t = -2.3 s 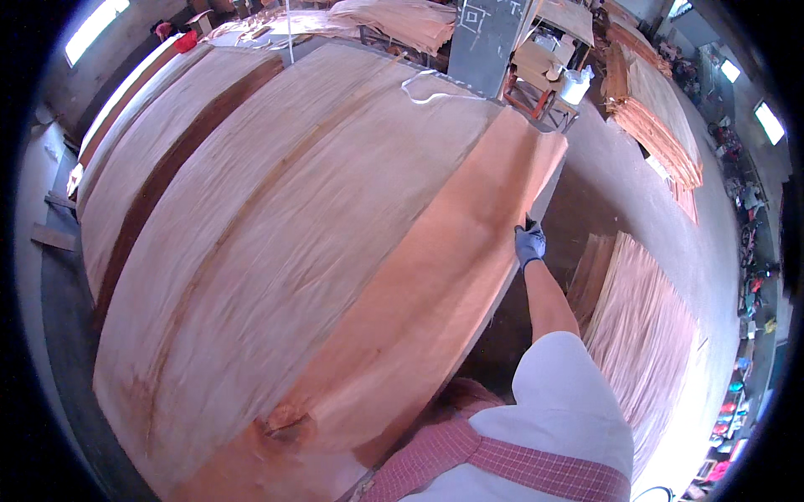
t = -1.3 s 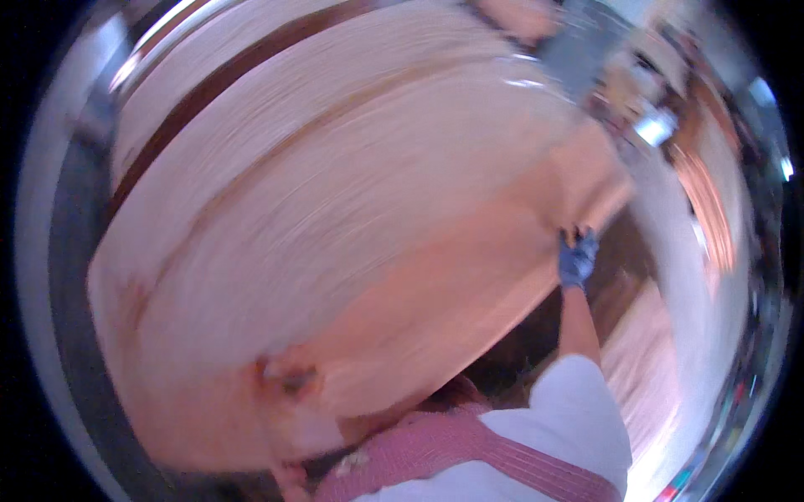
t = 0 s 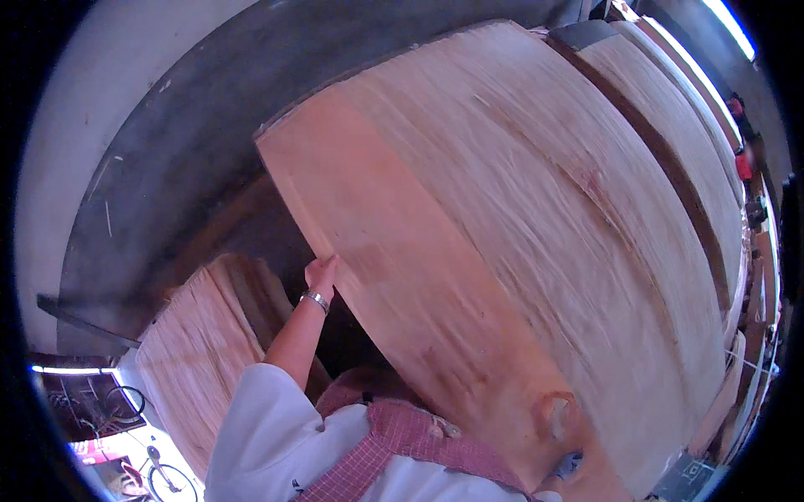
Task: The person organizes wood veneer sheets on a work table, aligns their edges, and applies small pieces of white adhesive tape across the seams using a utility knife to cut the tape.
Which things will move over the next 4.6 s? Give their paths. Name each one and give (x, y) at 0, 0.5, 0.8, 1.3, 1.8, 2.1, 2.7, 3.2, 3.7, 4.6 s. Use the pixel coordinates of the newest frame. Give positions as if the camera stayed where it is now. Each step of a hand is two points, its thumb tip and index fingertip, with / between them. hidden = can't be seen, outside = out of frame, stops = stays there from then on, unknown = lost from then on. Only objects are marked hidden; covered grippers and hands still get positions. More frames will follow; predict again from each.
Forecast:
reddish wood veneer sheet: (421, 295) (499, 391) (508, 412) (512, 414) (512, 414) (514, 414) (460, 367) stops
utility knife: (576, 460) (572, 461) (564, 468) (568, 460) (570, 463) (567, 474) (589, 482) (466, 219) (365, 106) (400, 161)
left hand: (341, 252)/(337, 263) (337, 244)/(339, 245) (446, 327)/(457, 302) (480, 328)/(495, 299) (491, 393)/(524, 379) (503, 414)/(539, 403) (497, 378)/(520, 356) (384, 157)/(377, 129) (354, 116)/(354, 103) (373, 139)/(376, 117)
right hand: (578, 447)/(584, 447) (569, 460)/(575, 460) (558, 468)/(571, 470) (563, 459)/(577, 460) (563, 461)/(575, 465) (563, 472)/(575, 476) (583, 467)/(590, 465) (468, 232)/(469, 219) (368, 112)/(374, 104) (397, 167)/(400, 160)

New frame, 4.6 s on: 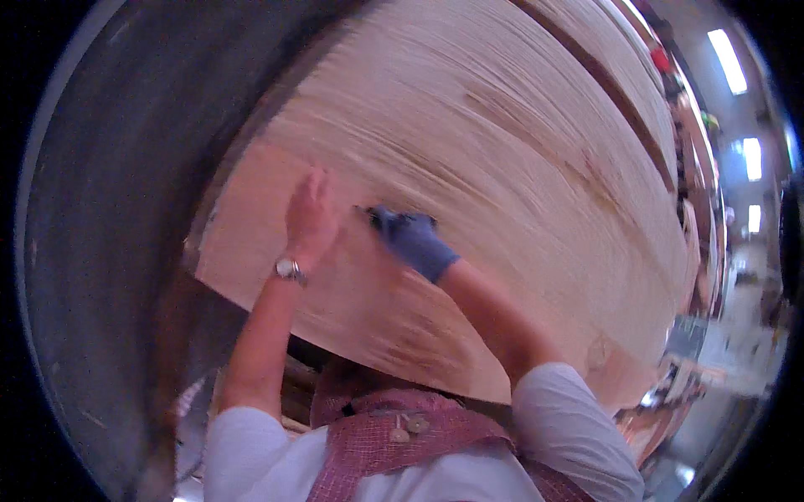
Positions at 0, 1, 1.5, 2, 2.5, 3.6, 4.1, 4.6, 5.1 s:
utility knife: (374, 216) (541, 313) (576, 355) (589, 362) (596, 356) (618, 353) (639, 357) (642, 359) (653, 365)
left hand: (320, 201)/(307, 167) (500, 312)/(508, 281) (494, 315)/(512, 289) (575, 360)/(588, 342) (590, 367)/(605, 345) (592, 366)/(609, 344) (613, 358)/(622, 346) (627, 370)/(637, 354) (626, 371)/(639, 355)
right hand: (376, 228)/(372, 214) (543, 323)/(539, 314) (578, 362)/(577, 354) (593, 364)/(591, 359) (599, 360)/(598, 356) (620, 355)/(618, 351) (639, 359)/(638, 357) (644, 362)/(642, 359) (654, 367)/(654, 364)

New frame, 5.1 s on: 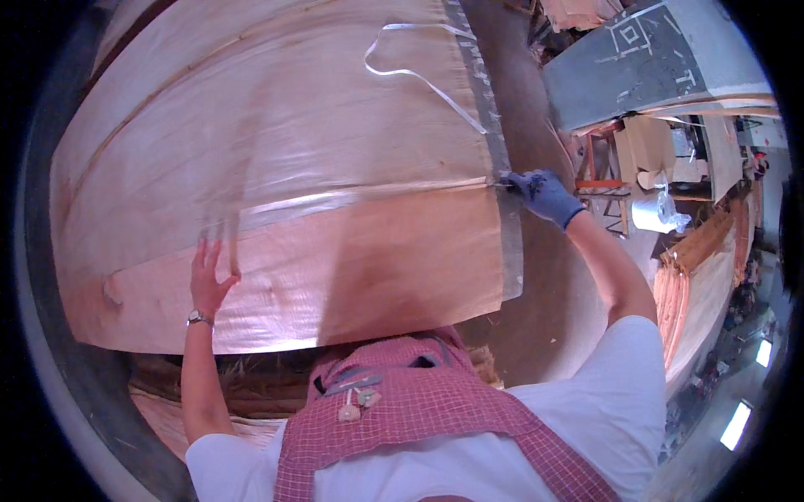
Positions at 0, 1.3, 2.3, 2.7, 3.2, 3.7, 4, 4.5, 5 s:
utility knife: (509, 184) (296, 228) (181, 269) (193, 271) (192, 268) (195, 268) (185, 269) (311, 389) (579, 342)
thin reddish veneer strip: hidden (214, 231) (84, 368) (105, 275) (104, 273) (92, 324) (164, 396) (276, 370) (559, 363)
left hand: (233, 281)/(217, 241) (251, 259)/(237, 240) (71, 354)/(71, 348) (115, 293)/(103, 273) (110, 288)/(104, 273) (78, 324)/(79, 321) (153, 399)/(156, 402) (296, 375)/(302, 372) (530, 375)/(517, 362)
right hand: (516, 187)/(511, 180) (302, 230)/(295, 215) (186, 274)/(180, 262) (195, 271)/(189, 261) (196, 272)/(188, 261) (198, 271)/(191, 259) (190, 272)/(181, 262) (294, 400)/(302, 377) (583, 350)/(580, 349)

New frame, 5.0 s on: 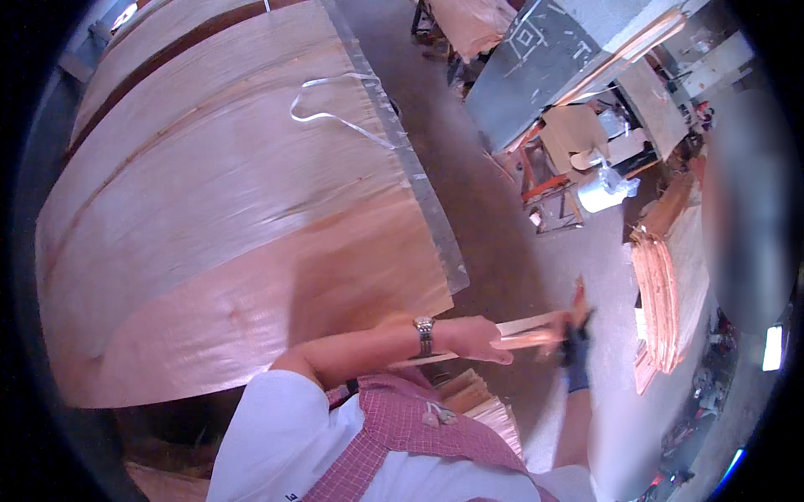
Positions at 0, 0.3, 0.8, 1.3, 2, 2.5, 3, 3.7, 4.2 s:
utility knife: (568, 329) (557, 277) (534, 202) (358, 125) (377, 131) (387, 126) (425, 118) (501, 131) (498, 97)
thin reddish veneer strip: (534, 333) (615, 322) (584, 315) stops
white adhesive tape strip: (298, 115) (298, 115) (318, 111) (321, 100) (331, 76) (345, 69) (367, 66) (433, 117) (457, 93)
left hand: (506, 353)/(489, 346) (404, 161)/(388, 157) (358, 140)/(351, 148) (372, 150)/(369, 147) (374, 149)/(365, 138) (377, 148)/(365, 134) (385, 151)/(378, 142) (383, 154)/(374, 137) (427, 141)/(429, 144)
right hand: (575, 335)/(572, 335) (649, 305)/(659, 292) (530, 203)/(533, 206) (375, 126)/(353, 127) (383, 129)/(377, 125) (392, 124)/(386, 120) (431, 115)/(425, 111) (506, 130)/(503, 133) (497, 115)/(494, 123)

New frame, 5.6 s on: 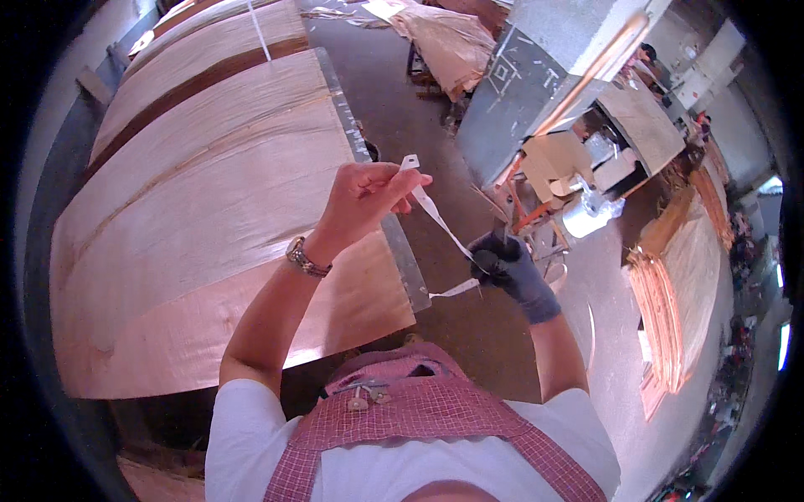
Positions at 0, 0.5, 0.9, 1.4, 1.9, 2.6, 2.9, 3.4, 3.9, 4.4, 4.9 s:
utility knife: (499, 241) (507, 314) (395, 296) (407, 275) (410, 279) (383, 331) (310, 262) (309, 264) (316, 261) (440, 461) (247, 413)
white adhesive tape strip: (446, 228) (457, 282) (370, 288) (383, 268) (386, 271) (367, 328) (282, 264) (292, 296) (310, 314) (389, 410) (213, 401)
left hand: (418, 179)/(426, 188) (417, 228)/(421, 230) (358, 231)/(356, 229) (370, 214)/(367, 207) (368, 252)/(376, 236) (357, 258)/(367, 235) (282, 279)/(267, 245) (276, 272)/(281, 249) (282, 288)/(288, 264) (286, 285)/(295, 264) (210, 378)/(221, 376)
right hand: (480, 256)/(472, 251) (488, 329)/(486, 321) (382, 306)/(380, 307) (393, 281)/(390, 282) (395, 281)/(393, 282) (371, 337)/(372, 337) (290, 277)/(293, 277) (297, 272)/(299, 276) (307, 275)/(313, 274) (443, 448)/(443, 445) (228, 395)/(247, 381)

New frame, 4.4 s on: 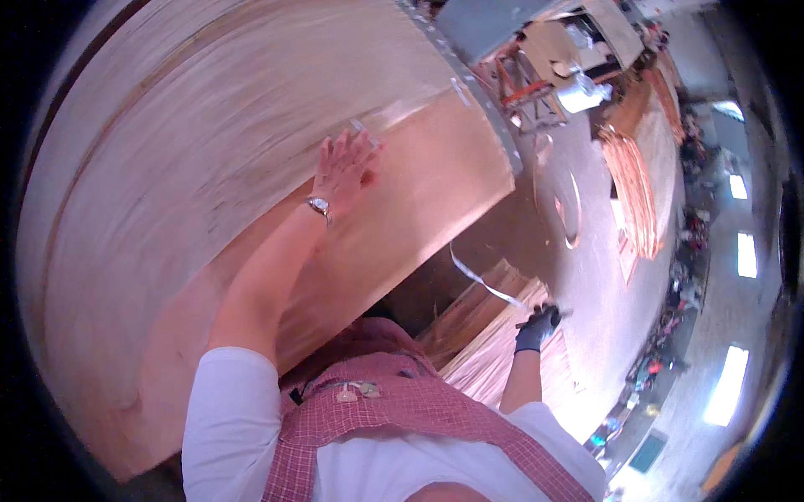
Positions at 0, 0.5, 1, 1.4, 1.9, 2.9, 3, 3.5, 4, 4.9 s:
utility knife: (553, 314) (505, 340) (418, 379) (272, 339) (287, 324) (141, 386) (155, 379) (176, 380) (208, 392) (122, 415)
white adhesive tape strip: (484, 285) (429, 369) (326, 381) (236, 321) (249, 314) (137, 390) (148, 379) (169, 385) (203, 395) (119, 415)
left hand: (369, 176)/(379, 145) (454, 333)/(453, 321) (214, 359)/(206, 359) (194, 259)/(185, 251) (217, 311)/(211, 292) (180, 407)/(158, 389) (175, 406)/(154, 388) (160, 386)/(148, 372) (169, 384)/(154, 370) (137, 436)/(121, 425)
right hand: (552, 300)/(549, 298) (461, 341)/(484, 301) (381, 389)/(376, 375) (267, 357)/(269, 354) (282, 336)/(290, 333) (145, 402)/(149, 395) (155, 392)/(161, 387) (175, 391)/(180, 386) (214, 399)/(207, 392) (123, 421)/(124, 417)

